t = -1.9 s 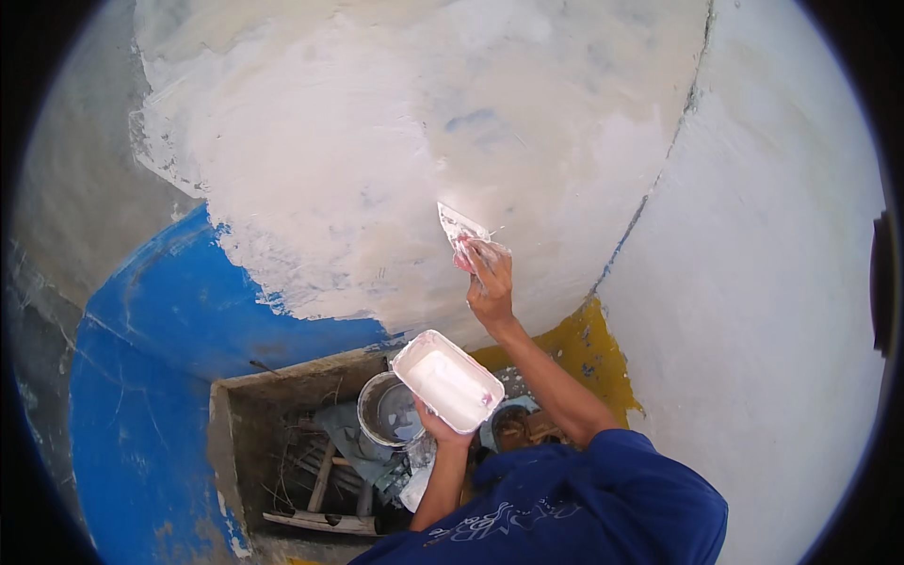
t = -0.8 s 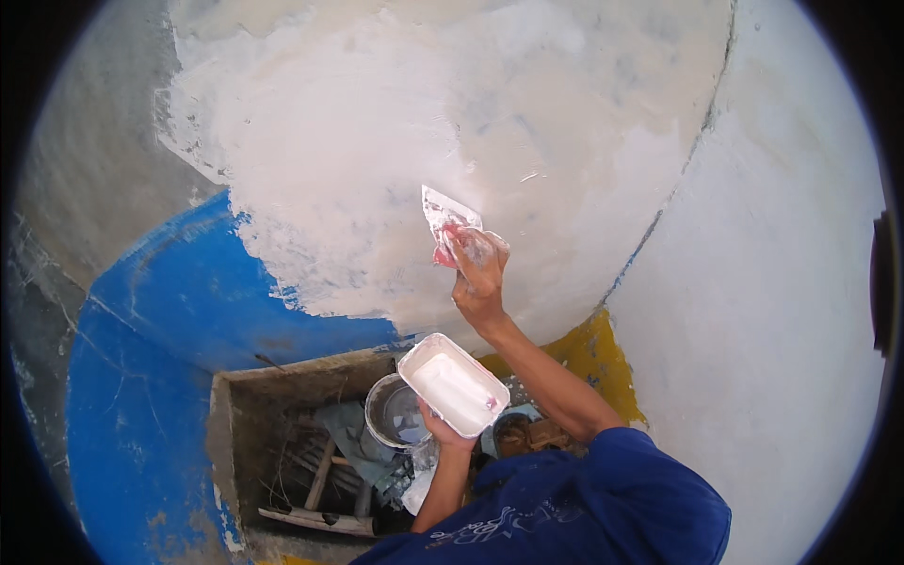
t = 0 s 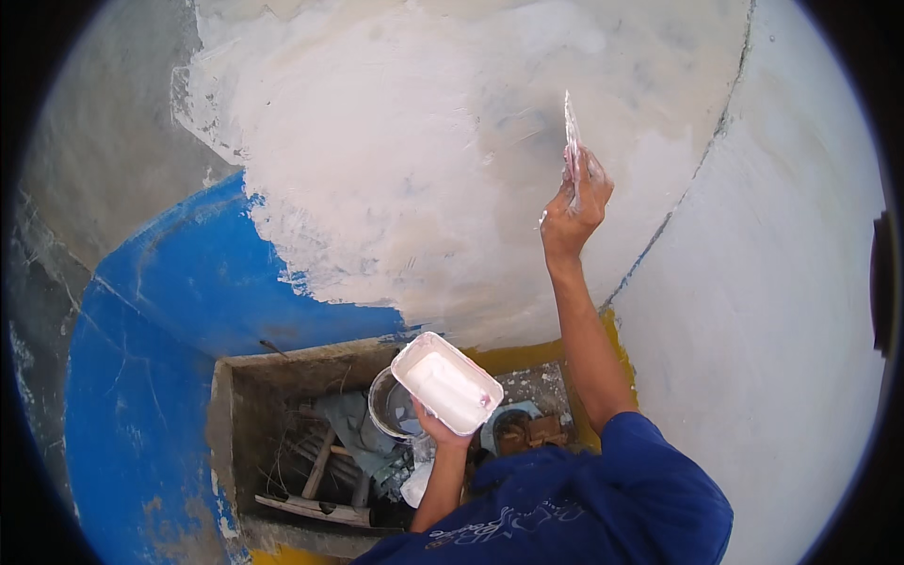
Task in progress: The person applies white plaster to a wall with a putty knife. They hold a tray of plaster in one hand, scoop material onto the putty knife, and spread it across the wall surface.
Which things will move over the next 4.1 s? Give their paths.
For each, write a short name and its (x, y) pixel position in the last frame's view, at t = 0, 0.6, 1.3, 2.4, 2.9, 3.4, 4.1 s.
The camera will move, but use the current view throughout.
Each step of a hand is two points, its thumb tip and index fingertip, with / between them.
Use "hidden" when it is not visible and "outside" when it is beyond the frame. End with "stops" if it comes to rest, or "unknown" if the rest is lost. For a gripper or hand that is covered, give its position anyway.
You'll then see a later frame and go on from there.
red putty knife: (572, 147) (512, 143) (474, 177) (459, 213) (487, 201) (470, 181) (613, 163)
right hand: (567, 177)/(572, 146) (497, 190)/(490, 151) (486, 219)/(464, 187) (479, 243)/(459, 214) (509, 238)/(492, 208) (483, 225)/(460, 191) (613, 188)/(619, 162)

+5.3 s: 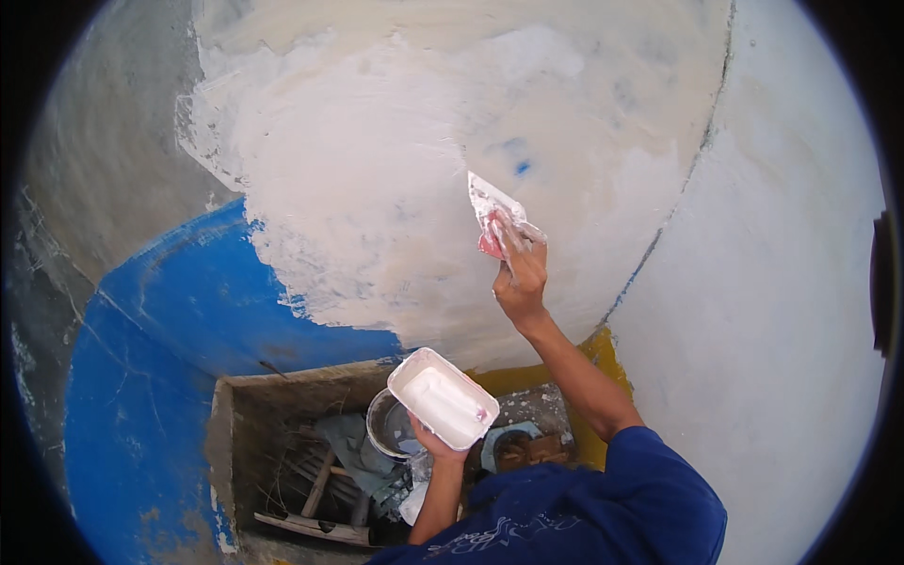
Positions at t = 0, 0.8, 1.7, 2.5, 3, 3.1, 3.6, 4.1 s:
red putty knife: (497, 215) (572, 185) (481, 253) (566, 197) (535, 198) (486, 246) (558, 216) (495, 250)
left hand: (409, 405)/(433, 376) (407, 407)/(431, 377) (403, 413)/(426, 384) (404, 413)/(425, 384) stops
right hand: (498, 259)/(482, 231) (576, 229)/(570, 194) (498, 286)/(483, 260) (562, 234)/(565, 201) (538, 241)/(529, 208) (498, 284)/(477, 257) (559, 254)/(554, 224) (494, 284)/(480, 260)

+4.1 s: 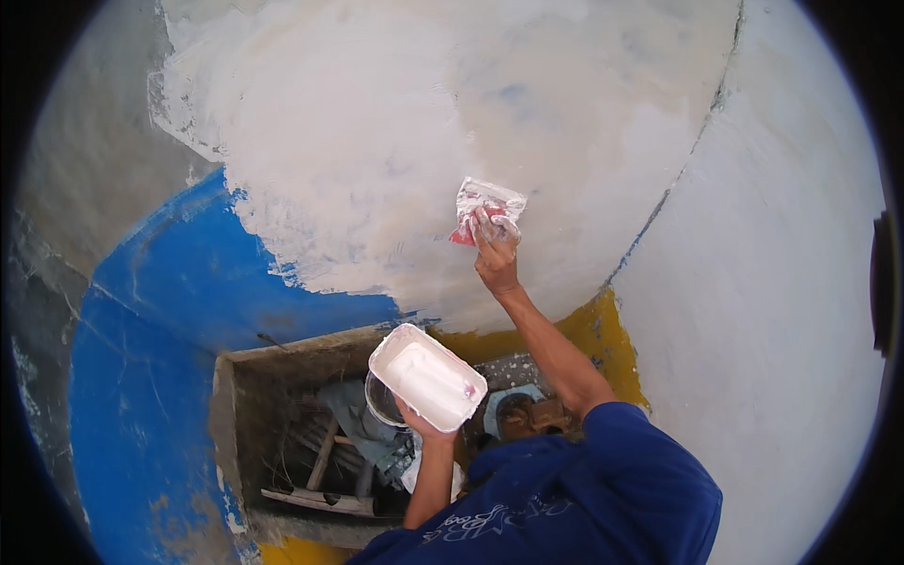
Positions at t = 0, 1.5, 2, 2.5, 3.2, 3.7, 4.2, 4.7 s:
red putty knife: (487, 210) (512, 204) (521, 182) (469, 184) (418, 233) (415, 211) (404, 208) (428, 184)
rectangular plaster tray: (428, 377) (425, 378) (427, 377) (427, 376) (411, 386) (413, 382) (415, 379) (407, 382)
left hand: (395, 389)/(416, 358) (393, 390)/(415, 357) (396, 388)/(418, 356) (393, 388)/(416, 355) (378, 401)/(397, 364) unknown
right hand: (487, 247)/(472, 221) (516, 243)/(509, 213) (526, 224)/(516, 193) (474, 226)/(457, 199) (442, 259)/(422, 232) (438, 242)/(416, 211) (430, 238)/(404, 206) (461, 208)/(421, 180)

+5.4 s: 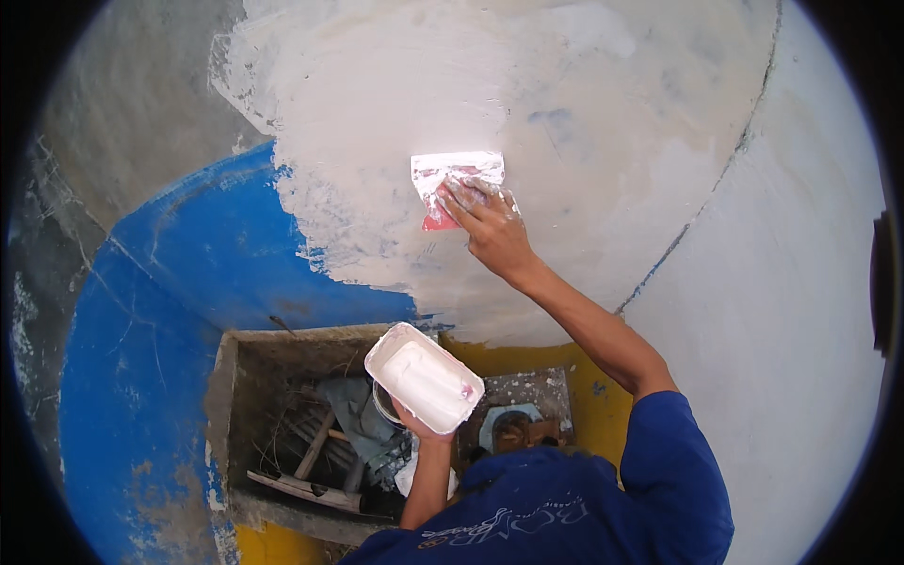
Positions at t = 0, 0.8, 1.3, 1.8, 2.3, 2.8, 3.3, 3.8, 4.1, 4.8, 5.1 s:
red putty knife: (455, 188) (453, 210) (451, 220) (451, 305) (530, 178) (502, 128) (512, 101) (474, 155) (519, 88) (470, 153) (486, 106)
rectangular plaster tray: (423, 378) (427, 379) (427, 380) (433, 362) (427, 376) (436, 368) (437, 376) (421, 390) (411, 396) (415, 392) (407, 394)
right hand: (479, 214)/(446, 188) (491, 229)/(454, 205) (481, 237)/(447, 218) (469, 298)/(459, 289) (544, 209)/(532, 187) (529, 160)/(492, 138) (543, 127)/(510, 101) (487, 189)/(461, 160) (537, 139)/(509, 99) (488, 182)/(456, 162) (527, 147)/(487, 116)

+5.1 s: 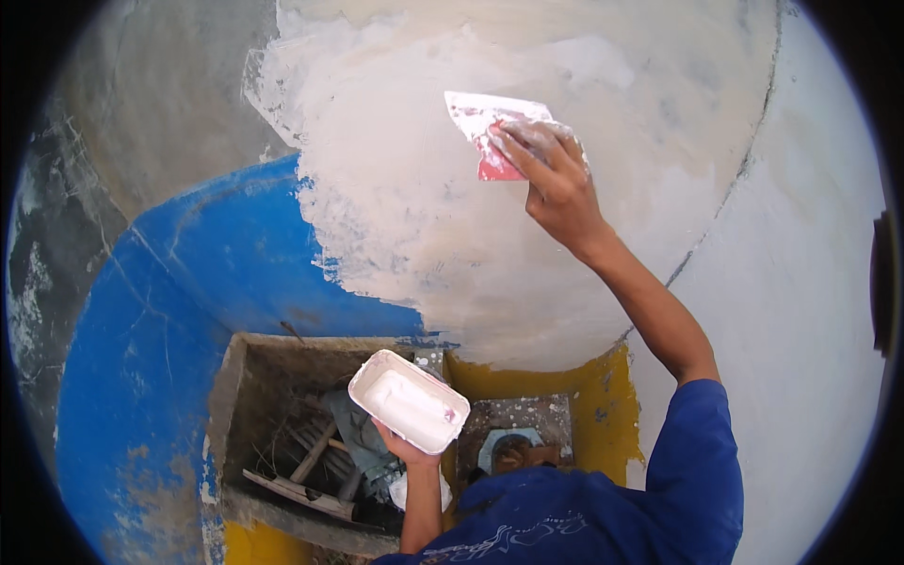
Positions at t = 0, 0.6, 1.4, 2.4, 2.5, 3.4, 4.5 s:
red putty knife: (497, 133) (470, 210) (530, 86) (505, 128) (593, 88) (496, 240) (605, 163)
rectangular plaster tray: (410, 401) (420, 396) (418, 400) (429, 401) (429, 404) (442, 398) hidden
left hand: (372, 415)/(394, 378) (380, 409)/(402, 376) (381, 413)/(401, 378) (390, 412)/(412, 379) (393, 414)/(414, 382) (402, 411)/(425, 379) unknown
right hand: (534, 173)/(497, 142) (491, 239)/(460, 212) (552, 124)/(530, 90) (536, 164)/(518, 133) (607, 121)/(601, 89) (521, 252)/(498, 234) (623, 198)/(612, 170)

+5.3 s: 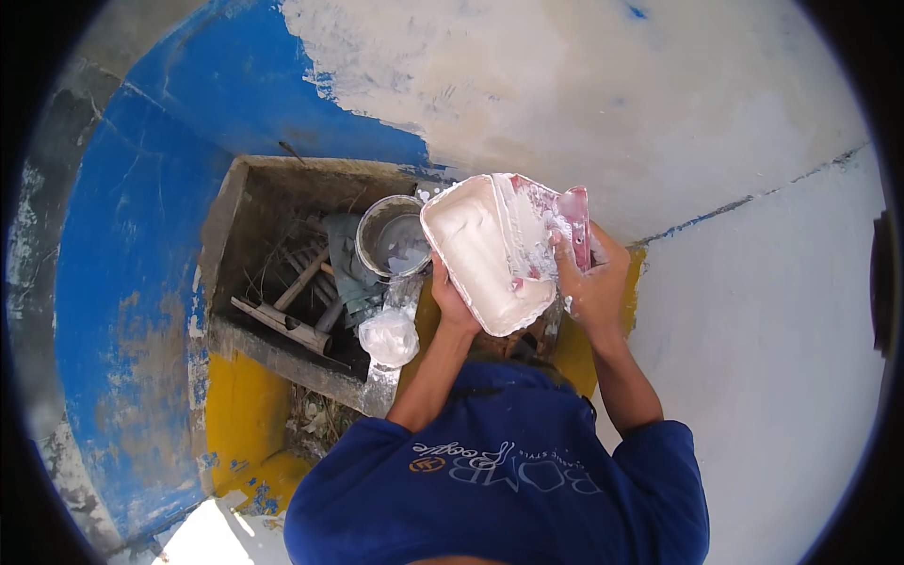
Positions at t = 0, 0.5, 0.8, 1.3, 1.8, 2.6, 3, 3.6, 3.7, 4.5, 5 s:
red putty knife: (544, 226) (507, 256) (496, 264) (553, 241) (548, 235) (448, 262) (365, 345) (368, 311) (373, 300) (386, 269) (368, 294)
rectangular plaster tray: (486, 256) (486, 261) (485, 263) (476, 257) (461, 263) (437, 272) (355, 351) (357, 317) (361, 305) (371, 266) (354, 297)
clear plastic cup: (405, 258) (405, 258) (405, 258) (405, 258) (405, 258) (405, 258) (405, 258) (414, 245) (415, 232) (348, 220) (384, 216)
right hand: (555, 243)/(556, 226) (511, 274)/(511, 253) (504, 283)/(505, 271) (569, 242)/(564, 234) (560, 230)/(554, 220) (467, 267)/(465, 248) (422, 236)/(425, 226) (413, 234)/(418, 228) (417, 226)/(419, 219) (357, 209)/(343, 194) (392, 208)/(390, 196)

